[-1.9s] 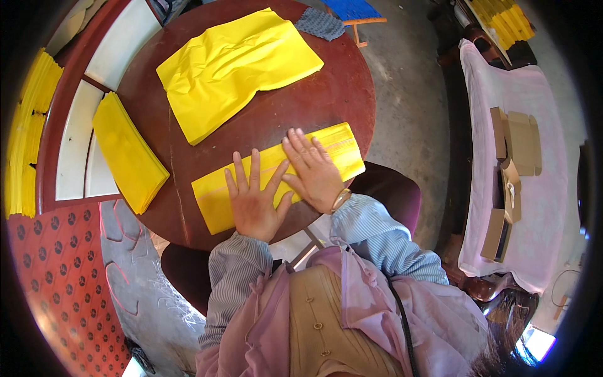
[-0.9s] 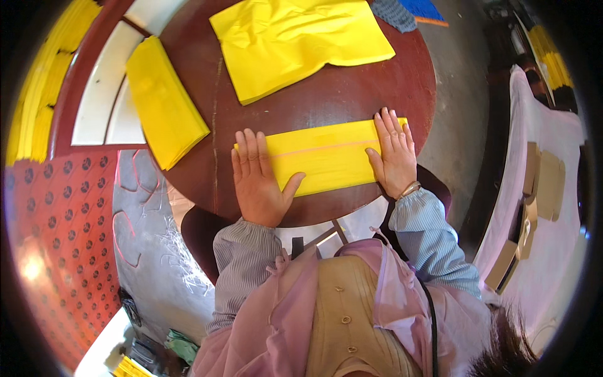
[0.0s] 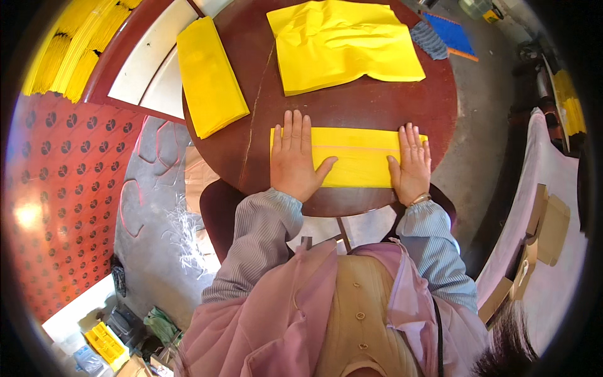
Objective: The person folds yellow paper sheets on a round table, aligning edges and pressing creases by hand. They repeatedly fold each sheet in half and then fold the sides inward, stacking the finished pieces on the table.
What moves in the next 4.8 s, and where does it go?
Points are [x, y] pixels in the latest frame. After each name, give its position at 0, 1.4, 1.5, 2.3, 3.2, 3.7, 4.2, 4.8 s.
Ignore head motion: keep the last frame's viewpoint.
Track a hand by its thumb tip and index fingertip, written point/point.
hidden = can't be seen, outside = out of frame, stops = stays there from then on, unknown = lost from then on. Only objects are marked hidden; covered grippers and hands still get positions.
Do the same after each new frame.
folded yellow paper with pink stripe: [350, 157] [330, 187] [330, 185] [215, 76] [216, 76] [218, 79] [223, 83] [208, 76]
left hand: [331, 157]/[305, 117] [305, 172]/[308, 162] [302, 170]/[305, 159] [196, 59]/[199, 55] [208, 49]/[198, 34] [226, 51]/[217, 35] [226, 32]/[212, 22] [68, 297]/[55, 240]
right hand: [390, 155]/[403, 128] [379, 238]/[372, 230] [376, 239]/[369, 231] [234, 107]/[236, 112] [240, 109]/[240, 112] [209, 131]/[202, 108] [215, 140]/[203, 114] [271, 128]/[265, 107]

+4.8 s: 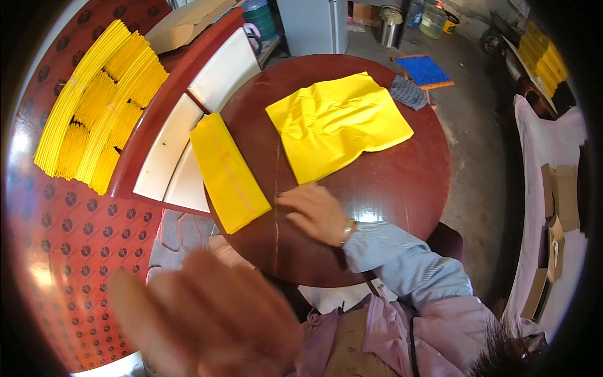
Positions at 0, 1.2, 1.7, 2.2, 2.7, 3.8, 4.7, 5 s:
stack of unfolded yellow paper sheets: [337, 123] [340, 125] [358, 173] [354, 169] stops
gray patterned cloth: [408, 92] [399, 91] [419, 111] stops
left hand: [196, 372]/[174, 337] [346, 160]/[358, 142] [336, 210]/[361, 202] [377, 231]/[398, 216] [376, 229]/[386, 223] [384, 228]/[385, 223] [385, 225]/[384, 220] [385, 223]/[383, 219]
right hand: [293, 218]/[284, 200] [405, 102]/[408, 98] [425, 119]/[428, 111] [414, 236]/[411, 230] [405, 236]/[402, 228] [403, 229]/[405, 224] stops

